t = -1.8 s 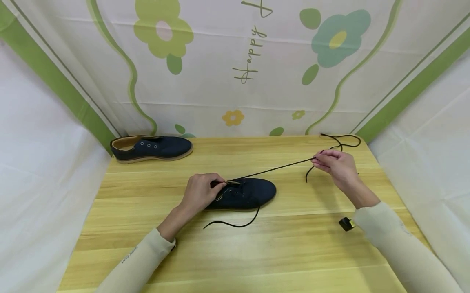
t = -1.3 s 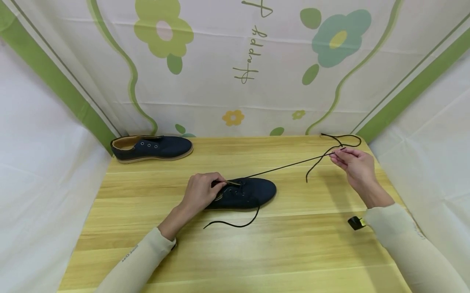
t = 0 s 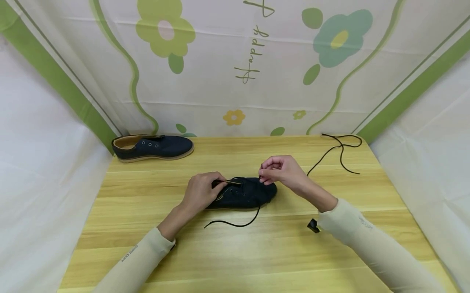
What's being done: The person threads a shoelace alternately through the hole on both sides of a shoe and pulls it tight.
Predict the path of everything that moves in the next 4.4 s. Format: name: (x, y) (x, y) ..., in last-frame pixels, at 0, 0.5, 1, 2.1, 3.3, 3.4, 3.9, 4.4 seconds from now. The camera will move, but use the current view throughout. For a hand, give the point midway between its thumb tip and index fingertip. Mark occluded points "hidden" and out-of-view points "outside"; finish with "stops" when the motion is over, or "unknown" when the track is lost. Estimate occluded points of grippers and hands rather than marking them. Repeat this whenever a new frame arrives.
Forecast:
navy shoe with tan sole: (241, 195) (241, 194) (239, 194) (235, 193) (244, 143) stops
thin black shoelace: (260, 181) (256, 180) (252, 187) (251, 188) (259, 141) stops
left hand: (227, 185) (227, 185) (223, 182) (207, 196) (222, 140) stops
right hand: (261, 173) (253, 174) (255, 175) (257, 191) (265, 139) stops

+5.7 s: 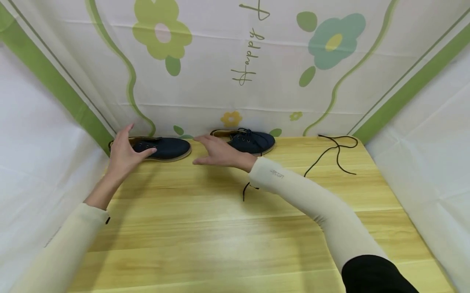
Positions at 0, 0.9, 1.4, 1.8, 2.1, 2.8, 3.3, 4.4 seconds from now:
navy shoe with tan sole: (160, 149) (149, 149) (151, 150) (154, 154) (160, 157) (205, 168) (232, 175) (237, 184)
left hand: (140, 136) (125, 153) (122, 154) (122, 158) (125, 161) (169, 173) (196, 179) (203, 189)
right hand: (192, 150) (183, 148) (183, 146) (187, 152) (194, 155) (241, 165) (266, 175) (272, 185)

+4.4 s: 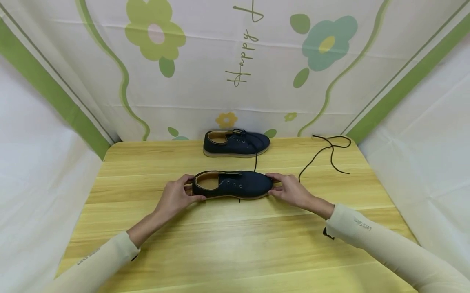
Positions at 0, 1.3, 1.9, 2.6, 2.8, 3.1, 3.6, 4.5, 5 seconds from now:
thin black shoelace: (332, 146) (332, 147) (333, 148) (332, 151) (331, 155) (329, 158) (324, 162) (321, 164) (321, 164)
left hand: (198, 190) (220, 183) (235, 185) (237, 185) (237, 186) (236, 185) (236, 185) (235, 187) (235, 189)
right hand: (268, 185) (301, 178) (302, 180) (284, 183) (276, 187) (266, 191) (253, 195) (243, 196) (243, 191)

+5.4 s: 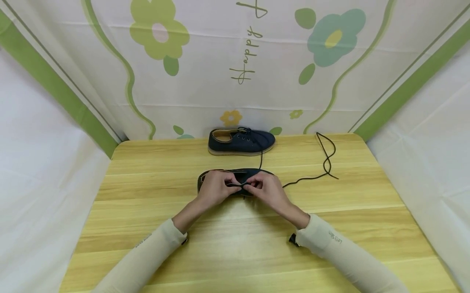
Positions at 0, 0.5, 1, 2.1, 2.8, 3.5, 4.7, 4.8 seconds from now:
thin black shoelace: (326, 163) (325, 162) (325, 162) (291, 180) (303, 163) (303, 169) (286, 175) (285, 176)
left hand: (241, 189) (241, 190) (241, 191) (241, 191) (241, 191) (241, 189) (237, 172) (238, 172)
right hand: (245, 187) (245, 188) (245, 185) (297, 150) (341, 142) (353, 138) (279, 157) (274, 160)

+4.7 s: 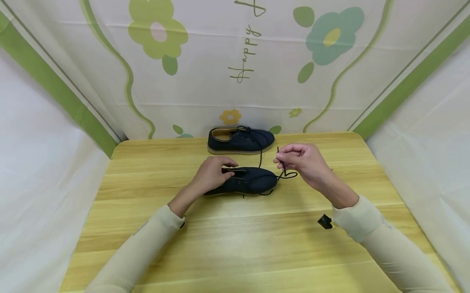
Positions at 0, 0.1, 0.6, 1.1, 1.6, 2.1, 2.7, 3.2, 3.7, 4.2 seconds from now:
thin black shoelace: (285, 174) (284, 175) (278, 178) (294, 164) (292, 164) (291, 165) (288, 166) (288, 166) (279, 178) (276, 168)
right hand: (278, 156) (273, 159) (260, 163) (251, 167) (245, 173) (243, 172) (243, 167) (241, 169) (241, 168) (249, 156)

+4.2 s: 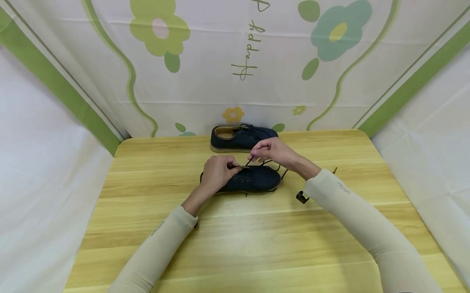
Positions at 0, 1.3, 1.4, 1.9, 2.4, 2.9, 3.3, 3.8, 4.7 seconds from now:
thin black shoelace: (279, 167) (280, 156) (281, 156) (287, 157) (289, 157) (293, 165) (288, 164) (284, 170) (293, 170)
left hand: (241, 169) (237, 168) (237, 167) (237, 167) (237, 167) (237, 169) (235, 169) (238, 178) (236, 181)
right hand: (252, 154) (319, 142) (323, 143) (346, 144) (353, 141) (336, 129) (311, 133) (280, 150) (247, 182)

